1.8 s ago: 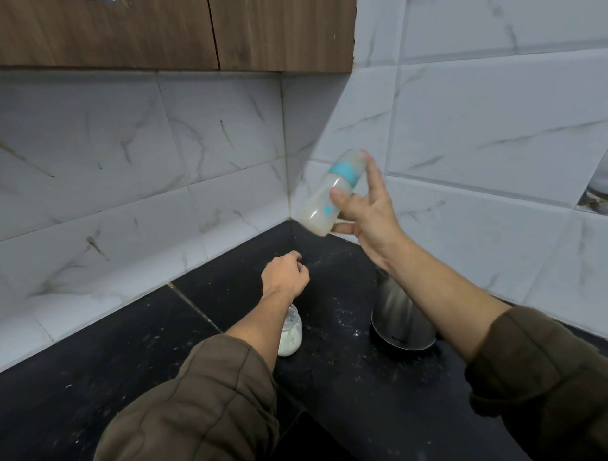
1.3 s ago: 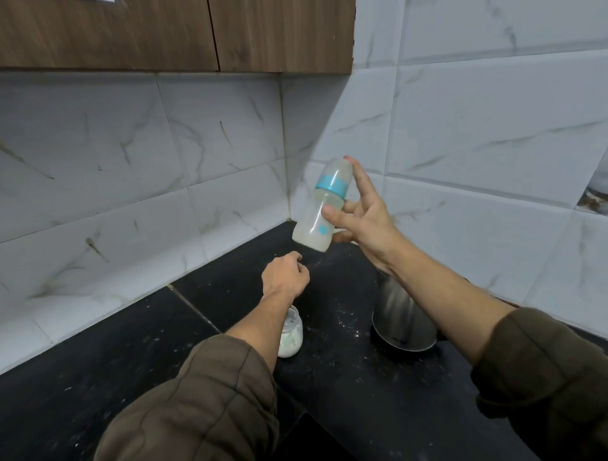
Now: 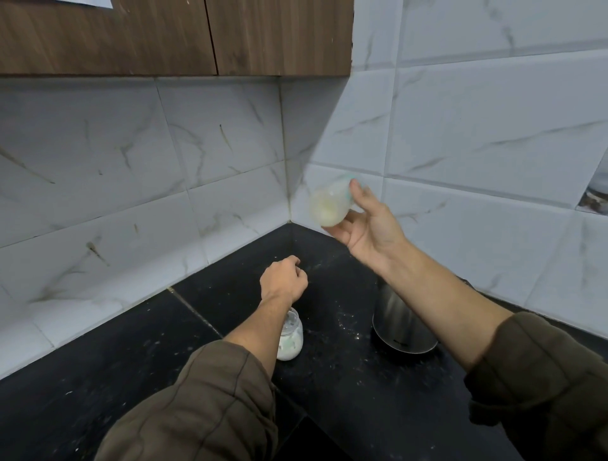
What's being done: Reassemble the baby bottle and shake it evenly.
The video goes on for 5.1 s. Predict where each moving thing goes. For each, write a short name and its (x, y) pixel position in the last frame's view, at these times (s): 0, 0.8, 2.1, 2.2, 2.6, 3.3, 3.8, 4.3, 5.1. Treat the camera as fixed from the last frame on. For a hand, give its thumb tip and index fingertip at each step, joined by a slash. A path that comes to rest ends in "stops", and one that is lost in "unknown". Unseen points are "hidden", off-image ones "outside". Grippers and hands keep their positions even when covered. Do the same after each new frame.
baby bottle with blue collar: (334, 200) (338, 199) (340, 197) (337, 204) (331, 205) (360, 171) (363, 176) (332, 197) (338, 195)
right hand: (344, 187)/(339, 183) (344, 186)/(344, 177) (350, 177)/(326, 189) (346, 178)/(318, 191) (337, 180)/(315, 187) (353, 166)/(398, 150) (350, 176)/(396, 156) (329, 196)/(367, 160) (337, 188)/(372, 166)

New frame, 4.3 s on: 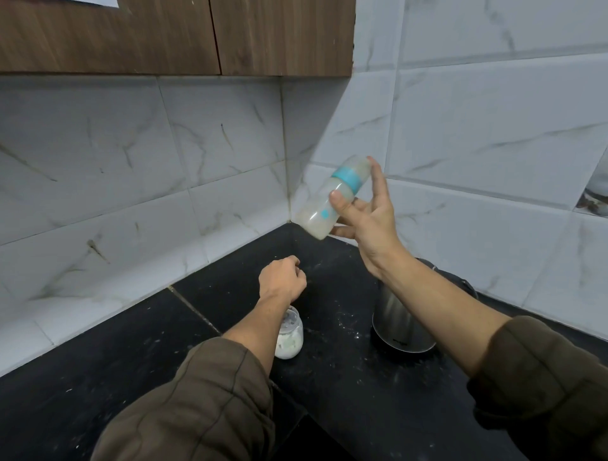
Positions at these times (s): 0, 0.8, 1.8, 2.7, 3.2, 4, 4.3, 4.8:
baby bottle with blue collar: (334, 197) (341, 194) (324, 206) (323, 210) (321, 207) (323, 207) (340, 187) (342, 190)
right hand: (332, 195)/(369, 160) (340, 188)/(374, 166) (323, 204)/(358, 165) (323, 209)/(352, 164) (321, 207)/(350, 164) (335, 188)/(335, 170) (345, 175)/(344, 167) (343, 182)/(374, 162)

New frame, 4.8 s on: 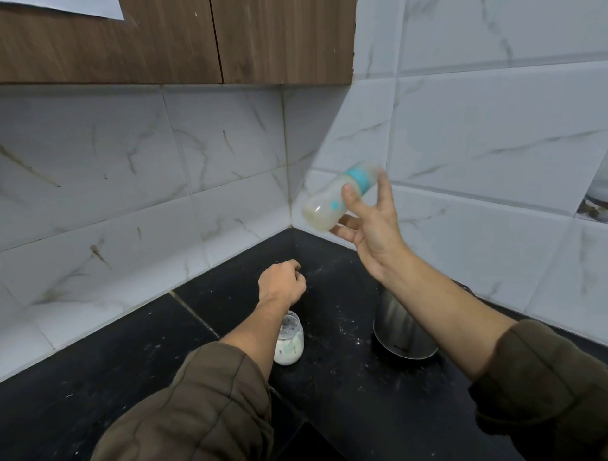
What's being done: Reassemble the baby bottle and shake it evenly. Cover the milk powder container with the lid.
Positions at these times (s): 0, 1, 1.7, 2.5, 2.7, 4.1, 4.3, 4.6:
baby bottle with blue collar: (341, 197) (318, 208) (359, 189) (359, 192) (331, 214) (347, 315) (347, 324) (348, 328)
left hand: (298, 272)/(298, 263) (298, 269)/(296, 259) (298, 267)/(299, 258) (297, 269)/(298, 260) (298, 269)/(297, 260) (301, 293)/(303, 285) (299, 294)/(300, 287) (297, 294)/(297, 287)
right hand: (342, 189)/(372, 168) (320, 205)/(348, 168) (356, 182)/(386, 175) (362, 185)/(377, 183) (341, 200)/(356, 181) (338, 325)/(357, 306) (339, 334)/(357, 314) (339, 340)/(358, 318)

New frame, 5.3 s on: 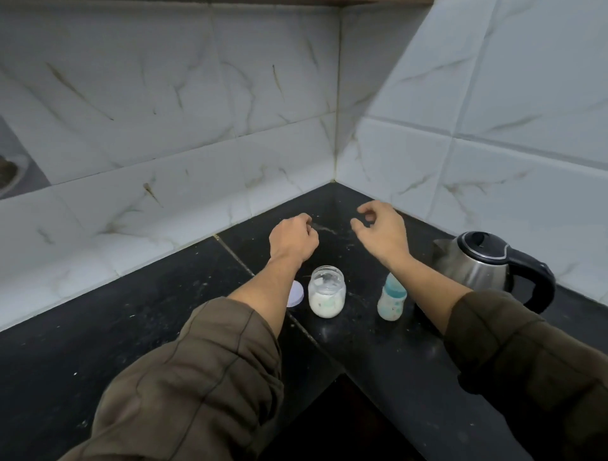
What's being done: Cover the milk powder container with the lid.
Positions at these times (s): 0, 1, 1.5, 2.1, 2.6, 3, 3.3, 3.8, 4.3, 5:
round pale lavender lid: (294, 294) (281, 292) (304, 245) (325, 274) (321, 277) (321, 275) (323, 274) (321, 277) (321, 277) (321, 272)
left hand: (308, 226)/(306, 217) (257, 250)/(257, 244) (282, 246)/(283, 237) (319, 306)/(318, 277) (333, 306)/(318, 283) (333, 306)/(318, 283) (332, 305)/(317, 281) (334, 306)/(319, 280) (333, 306)/(318, 281) (332, 305)/(318, 286)
right hand: (350, 222)/(355, 212) (285, 303)/(277, 282) (301, 255)/(305, 237) (326, 289)/(329, 273) (320, 290)/(324, 271) (307, 278)/(339, 277) (314, 278)/(328, 259) (331, 296)/(313, 278) (325, 294)/(315, 274) (312, 284)/(325, 269)

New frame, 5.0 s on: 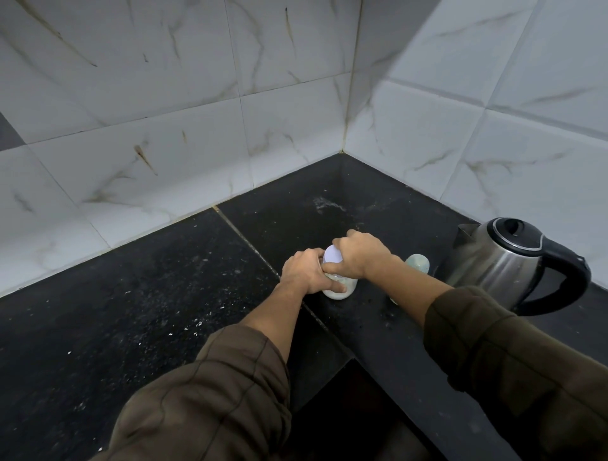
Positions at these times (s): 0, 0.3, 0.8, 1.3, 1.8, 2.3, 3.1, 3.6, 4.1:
right hand: (324, 267)/(337, 250) (326, 268)/(342, 250) (327, 265)/(341, 246) (324, 255)/(350, 245) (326, 260)/(345, 246) (331, 265)/(345, 245) (333, 246)/(365, 249) (328, 260)/(353, 247) (334, 263)/(351, 249)

